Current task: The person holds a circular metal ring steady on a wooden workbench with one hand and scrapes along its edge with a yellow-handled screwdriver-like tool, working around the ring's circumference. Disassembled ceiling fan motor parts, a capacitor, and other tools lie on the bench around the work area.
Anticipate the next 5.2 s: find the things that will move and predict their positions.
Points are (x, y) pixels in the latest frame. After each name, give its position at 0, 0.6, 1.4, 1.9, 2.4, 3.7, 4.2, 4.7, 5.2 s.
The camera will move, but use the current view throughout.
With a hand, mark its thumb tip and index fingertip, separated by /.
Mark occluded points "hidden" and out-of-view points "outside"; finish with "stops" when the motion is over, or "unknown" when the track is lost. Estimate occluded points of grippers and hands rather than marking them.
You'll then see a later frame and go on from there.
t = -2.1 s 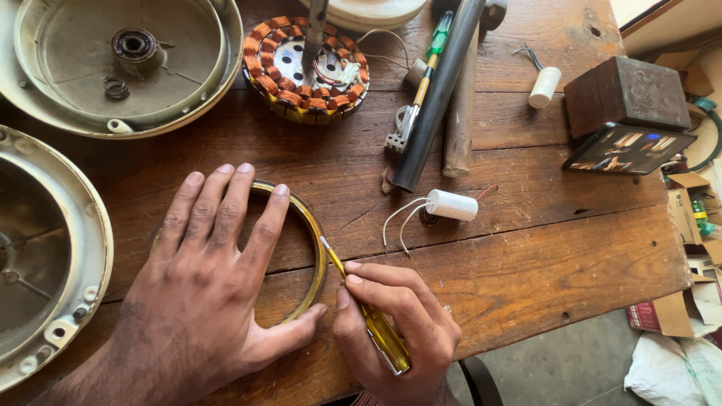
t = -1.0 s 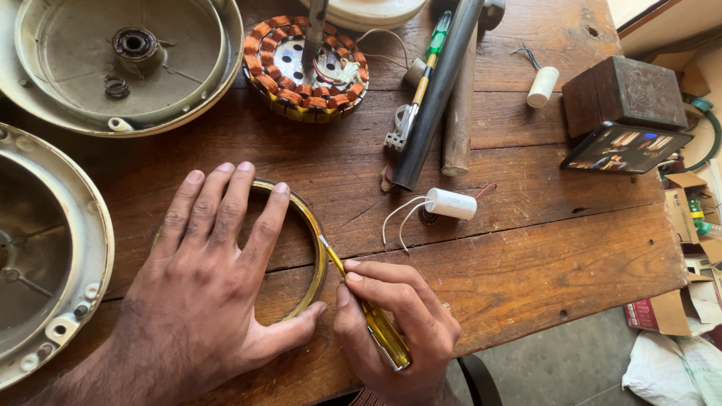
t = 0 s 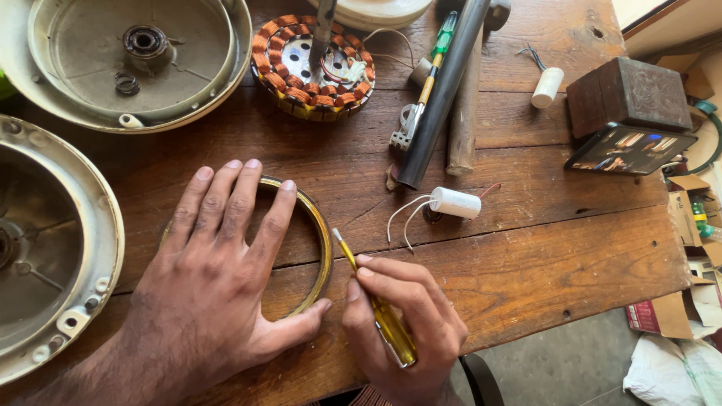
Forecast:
yellow-handled screwdriver: (378, 304) (392, 294) (385, 289) (379, 294) (382, 299) (373, 292) (368, 292) (367, 213) (351, 230)
brass-colored metal ring: (247, 250) (256, 255) (255, 254) (249, 255) (248, 254) (248, 254) (247, 250) (237, 214) (236, 217)
left hand: (321, 306)/(281, 182) (329, 311)/(291, 187) (329, 312)/(289, 187) (327, 314)/(285, 186) (325, 314)/(284, 186) (319, 317)/(281, 192) (322, 311)/(282, 183) (315, 277)/(269, 150) (307, 273)/(262, 160)
right hand: (355, 280)/(369, 270) (367, 271)/(380, 265) (360, 264)/(371, 262) (355, 266)/(370, 266) (354, 272)/(372, 268) (344, 276)/(365, 270) (344, 267)/(361, 262) (323, 183)/(340, 187) (311, 202)/(332, 201)

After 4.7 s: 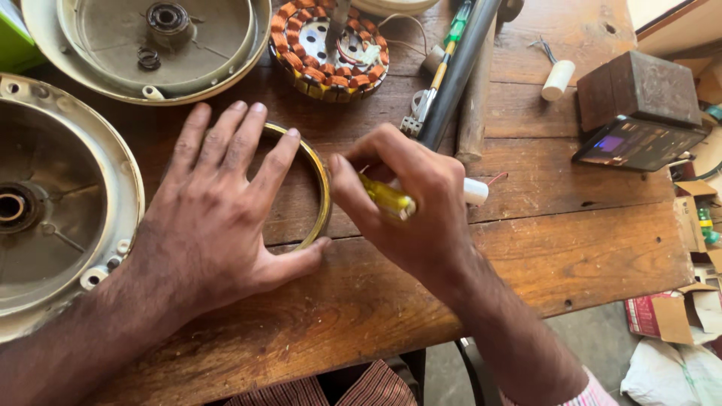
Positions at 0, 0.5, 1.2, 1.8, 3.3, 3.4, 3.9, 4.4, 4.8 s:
yellow-handled screwdriver: (377, 192) (361, 208) (364, 212) stops
left hand: (323, 255)/(283, 130) (315, 251)/(276, 138) (312, 252)/(279, 147) (313, 253)/(277, 155) stops
right hand: (335, 161)/(351, 165) (322, 180)/(343, 179) (322, 178)/(344, 177) (321, 183)/(342, 181) stops

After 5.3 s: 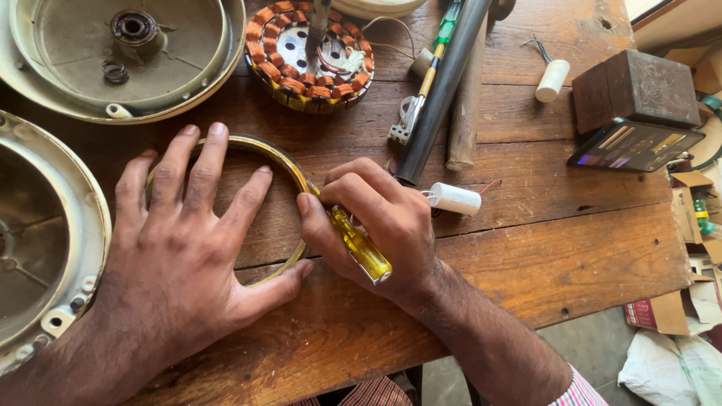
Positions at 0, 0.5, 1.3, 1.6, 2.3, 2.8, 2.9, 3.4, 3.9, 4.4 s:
yellow-handled screwdriver: (351, 233) (351, 233) (352, 232) (352, 232) (379, 195) (408, 198) (409, 201) (405, 196) (379, 217) (379, 204)
brass-colored metal ring: (228, 212) (229, 212) (228, 212) (228, 212) (241, 213) (242, 220) (242, 220) (243, 224) (245, 219) (246, 218)
left hand: (299, 270)/(258, 170) (298, 270)/(258, 170) (298, 271)/(259, 170) (298, 270)/(257, 170) (310, 273)/(261, 173) (310, 272)/(261, 176) (311, 274)/(261, 176) (318, 272)/(265, 177) (312, 273)/(263, 173) (312, 270)/(266, 175)
right hand: (305, 199)/(326, 200) (305, 200)/(325, 202) (306, 199)/(328, 198) (308, 198)/(329, 199) (355, 185)/(361, 162) (378, 170)/(391, 148) (384, 179)/(395, 158) (385, 186)/(394, 170) (352, 199)/(358, 192) (356, 186)/(361, 185)

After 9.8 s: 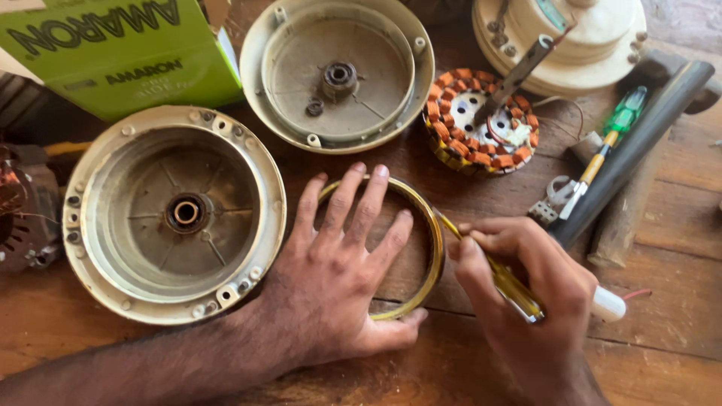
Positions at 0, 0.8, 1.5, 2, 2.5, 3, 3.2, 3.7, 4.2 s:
yellow-handled screwdriver: (493, 268) (507, 290) (502, 283) (498, 281) (496, 275) (498, 276) (502, 286) (508, 291) (511, 291)
right hand: (468, 249)/(481, 252) (486, 263)/(489, 264) (477, 259)/(487, 264) (474, 261)/(486, 266) (473, 259)/(484, 260) (474, 257)/(485, 259) (481, 259)/(488, 261) (487, 261)/(492, 263) (490, 260)/(494, 265)

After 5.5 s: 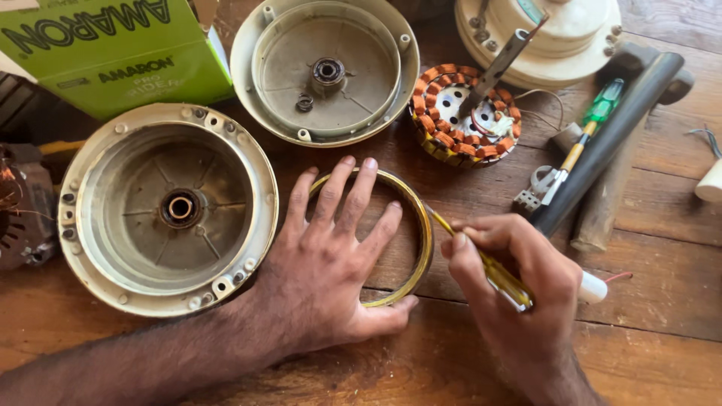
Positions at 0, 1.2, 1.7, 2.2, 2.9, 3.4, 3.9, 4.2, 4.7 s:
yellow-handled screwdriver: (484, 262) (522, 285) (522, 282) (490, 276) (500, 317) (508, 310) (525, 306) (514, 277) (487, 314)
brass-colored metal ring: (363, 237) (358, 252) (357, 256) (357, 241) (359, 239) (358, 240) (358, 240) (360, 239) (359, 225)
left hand: (407, 305)/(392, 206) (401, 322)/(394, 215) (390, 327)/(388, 226) (409, 305)/(391, 198) (413, 306)/(394, 201) (411, 306)/(394, 202) (409, 307)/(393, 204) (414, 308)/(397, 204) (420, 298)/(408, 182)
right hand: (460, 238)/(466, 239) (505, 244)/(528, 241) (500, 251)/(527, 238) (461, 255)/(477, 242) (464, 288)/(486, 290) (472, 277)/(498, 293) (496, 269)/(501, 273) (503, 286)/(496, 252) (468, 302)/(471, 275)

